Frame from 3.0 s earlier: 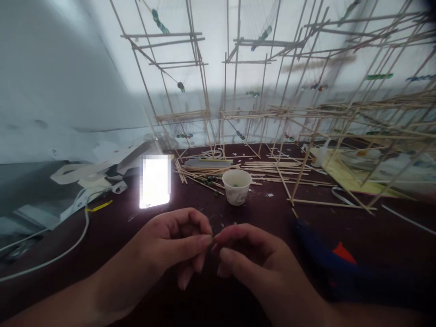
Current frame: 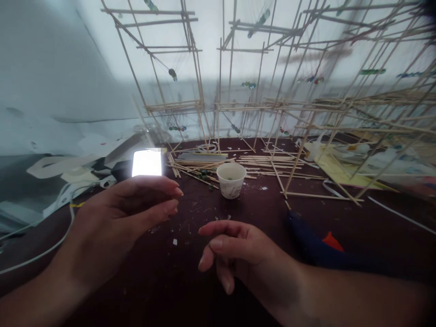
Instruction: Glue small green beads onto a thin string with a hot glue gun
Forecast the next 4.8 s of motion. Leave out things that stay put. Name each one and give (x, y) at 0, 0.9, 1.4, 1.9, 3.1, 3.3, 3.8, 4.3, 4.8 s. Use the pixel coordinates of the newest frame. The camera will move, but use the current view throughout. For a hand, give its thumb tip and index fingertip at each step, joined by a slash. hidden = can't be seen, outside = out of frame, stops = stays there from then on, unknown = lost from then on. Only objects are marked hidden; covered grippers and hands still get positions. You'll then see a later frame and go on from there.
left hand: (180, 204)/(170, 190) (175, 206)/(183, 206) unknown
right hand: (209, 244)/(201, 234) (211, 247)/(202, 233) (212, 247)/(202, 234) (213, 242)/(205, 229) (215, 237)/(208, 226) (212, 235)/(206, 218) (212, 235)/(208, 213) (219, 228)/(207, 218) (211, 236)/(211, 220)

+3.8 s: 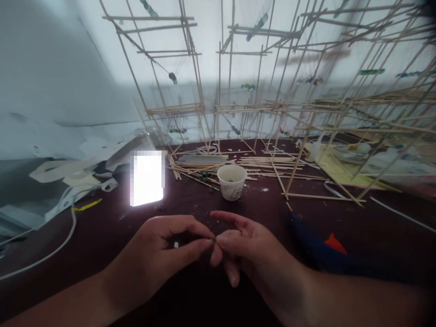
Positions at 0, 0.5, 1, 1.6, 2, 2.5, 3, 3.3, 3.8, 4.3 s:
thin string: (215, 240) (211, 240) (212, 246) (210, 250) (210, 248) (209, 247) (212, 251) (213, 250) (216, 244) (205, 219)
left hand: (211, 241)/(214, 254) (204, 236)/(207, 250) (207, 246)/(204, 262) (210, 248)/(196, 267) (209, 246)/(196, 264) (210, 246)/(203, 262) (208, 250)/(212, 265) (209, 249)/(211, 262) (205, 246)/(209, 261) (179, 209)/(181, 216)
right hand: (213, 238)/(209, 216) (220, 232)/(208, 220) (212, 240)/(212, 223) (204, 257)/(209, 227) (208, 255)/(210, 225) (213, 235)/(207, 226) (207, 239)/(204, 232) (208, 244)/(205, 231) (218, 241)/(213, 223) (225, 227)/(226, 212)

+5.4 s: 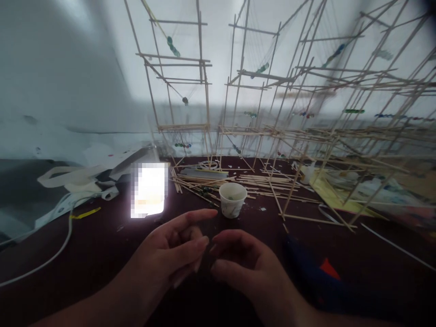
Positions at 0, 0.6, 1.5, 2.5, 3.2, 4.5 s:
blue hot glue gun: (315, 276) (315, 276) (315, 276) (315, 276) (315, 276) (322, 282)
thin string: (210, 242) (221, 256) hidden hidden hidden hidden
left hand: (213, 235)/(215, 216) (222, 255)/(216, 266) (204, 255)/(199, 263) (205, 273)/(200, 280) (204, 255)/(202, 261) (204, 260)/(204, 267)
right hand: (205, 275)/(215, 246) (212, 262)/(228, 249) (225, 209)/(225, 196) (223, 214)/(224, 203) (220, 197)/(226, 193) (367, 310)/(321, 262)

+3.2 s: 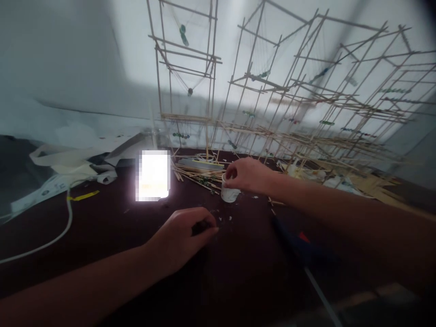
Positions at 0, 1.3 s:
right hand: (224, 184)/(228, 181) (325, 261)/(298, 234)

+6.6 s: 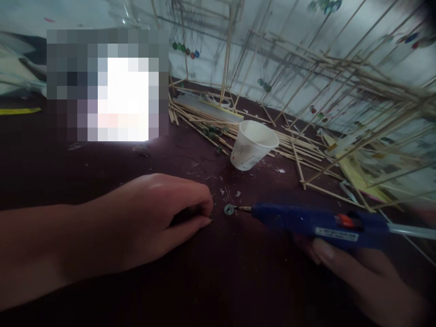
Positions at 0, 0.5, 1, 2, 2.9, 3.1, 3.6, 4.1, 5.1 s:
blue hot glue gun: hidden (317, 223) (319, 219) (320, 224) (319, 225) (319, 227) (346, 227) (336, 231) (318, 239)

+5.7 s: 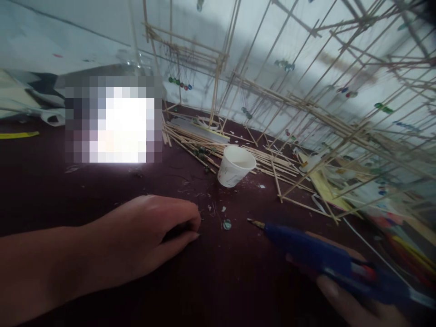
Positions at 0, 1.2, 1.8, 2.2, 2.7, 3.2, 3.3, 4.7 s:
blue hot glue gun: (327, 262) (287, 228) stops
thin string: hidden hidden hidden hidden hidden (229, 211) (236, 219) (238, 217)
right hand: (306, 273)/(305, 242) (245, 241)/(229, 226) (248, 259)/(226, 251) (245, 249)/(226, 234) (244, 255)/(226, 243) (228, 246)/(227, 214) (230, 245)/(234, 213) (247, 229)/(242, 224)

